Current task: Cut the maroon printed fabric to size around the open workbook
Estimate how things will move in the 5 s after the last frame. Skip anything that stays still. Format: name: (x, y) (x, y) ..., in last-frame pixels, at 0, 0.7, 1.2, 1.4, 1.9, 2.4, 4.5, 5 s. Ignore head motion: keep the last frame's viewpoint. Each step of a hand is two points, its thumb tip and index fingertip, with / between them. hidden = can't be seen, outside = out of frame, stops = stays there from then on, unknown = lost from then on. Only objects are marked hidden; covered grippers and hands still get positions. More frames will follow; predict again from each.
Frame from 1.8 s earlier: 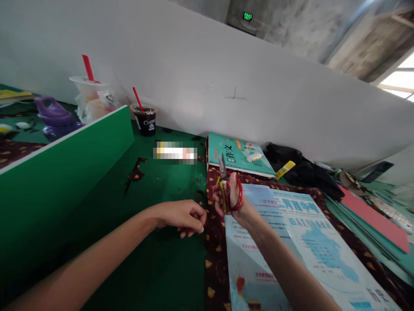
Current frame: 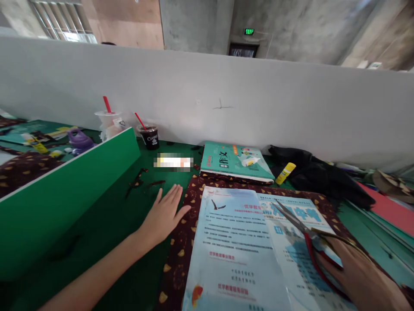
red-handled scissors: (315, 239) (330, 244) (340, 248) (337, 246) (337, 240) (225, 191) hidden (322, 206)
left hand: (192, 210)/(185, 190) (191, 265)/(201, 229) outside/(196, 272) (199, 236)/(205, 213) (191, 212)/(188, 201) (204, 236)/(213, 220) (135, 195)/(137, 188) (134, 185)/(136, 181)

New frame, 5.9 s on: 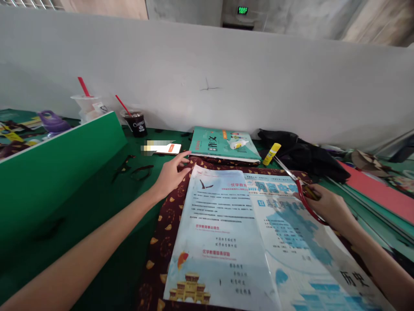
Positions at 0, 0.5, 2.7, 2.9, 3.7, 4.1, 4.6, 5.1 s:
red-handled scissors: (300, 186) (308, 184) (301, 200) (301, 199) (319, 220) (325, 204) (315, 201) (313, 204)
left hand: (187, 167)/(189, 153) (193, 181)/(195, 168) outside outside/(248, 282) (127, 248)/(154, 238) (154, 224)/(158, 200) (161, 195)/(164, 179) (156, 245)/(163, 214)
right hand: (298, 193)/(303, 191) (308, 192)/(312, 191) (305, 204)/(306, 200) (306, 204)/(306, 199) (325, 228)/(322, 219) (325, 214)/(324, 209) (317, 204)/(325, 208) (318, 208)/(325, 215)

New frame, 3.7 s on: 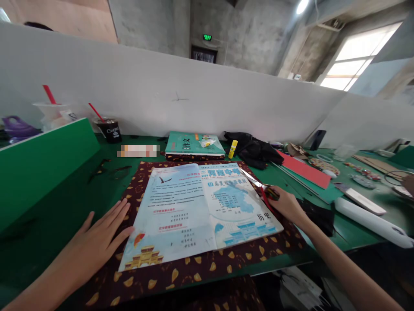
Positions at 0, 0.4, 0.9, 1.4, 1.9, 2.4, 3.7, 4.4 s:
red-handled scissors: (264, 191) (267, 179) (265, 180) (263, 182) (269, 185) stops
maroon printed fabric: (133, 203) (133, 203) (133, 203) (133, 203) (133, 203) (123, 216) (127, 208) (124, 209)
left hand: (109, 238)/(136, 227) (135, 212)/(138, 195) (141, 190)/(143, 178) (138, 228)/(144, 204) (135, 223)/(141, 201) (96, 306)/(126, 284) (110, 261)/(101, 267) (105, 258)/(90, 279)
right hand: (268, 195)/(266, 190) (267, 186)/(268, 184) (265, 182)/(271, 185) (265, 184)/(270, 189) (253, 190)/(248, 184) (286, 256)/(283, 244) (277, 221)/(285, 226) (280, 222)/(285, 226)

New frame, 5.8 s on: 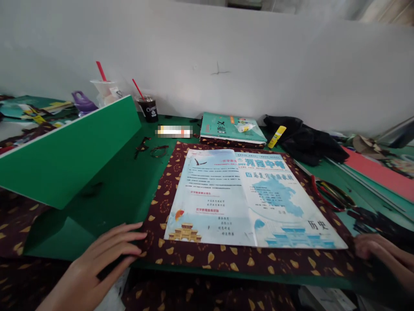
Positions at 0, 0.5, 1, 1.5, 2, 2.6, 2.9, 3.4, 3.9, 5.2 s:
maroon printed fabric: (163, 197) (175, 152) (175, 152) (175, 152) (175, 152) (160, 181) (163, 178) (170, 176) (169, 178) (169, 164)
left hand: (130, 259)/(138, 255) (176, 185)/(180, 170) (177, 186)/(182, 166) (172, 186)/(178, 166) (185, 141)/(185, 137) (179, 140)/(180, 139) (249, 207)/(256, 203) (380, 253)/(373, 246) (346, 255)/(334, 254) unknown

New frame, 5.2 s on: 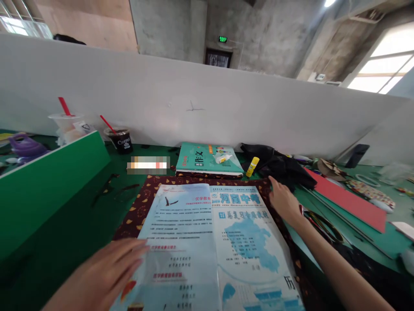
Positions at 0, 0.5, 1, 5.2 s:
maroon printed fabric: (134, 220) (132, 229) (134, 222) (122, 261)
right hand: (272, 190)/(269, 177) (253, 182)/(249, 178) (262, 191)/(261, 194) unknown

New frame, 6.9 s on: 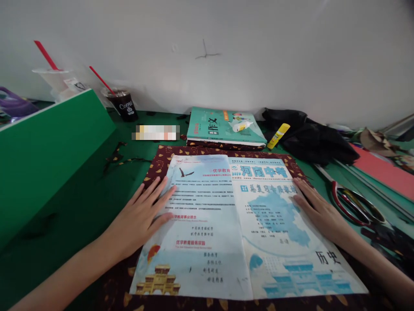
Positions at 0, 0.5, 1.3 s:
maroon printed fabric: (155, 171) (155, 171) (140, 210)
left hand: (171, 216)/(176, 189) (167, 215)/(173, 189) (171, 152)/(174, 150)
right hand: (295, 198)/(293, 181) (298, 196)/(291, 180) (277, 156)/(273, 154)

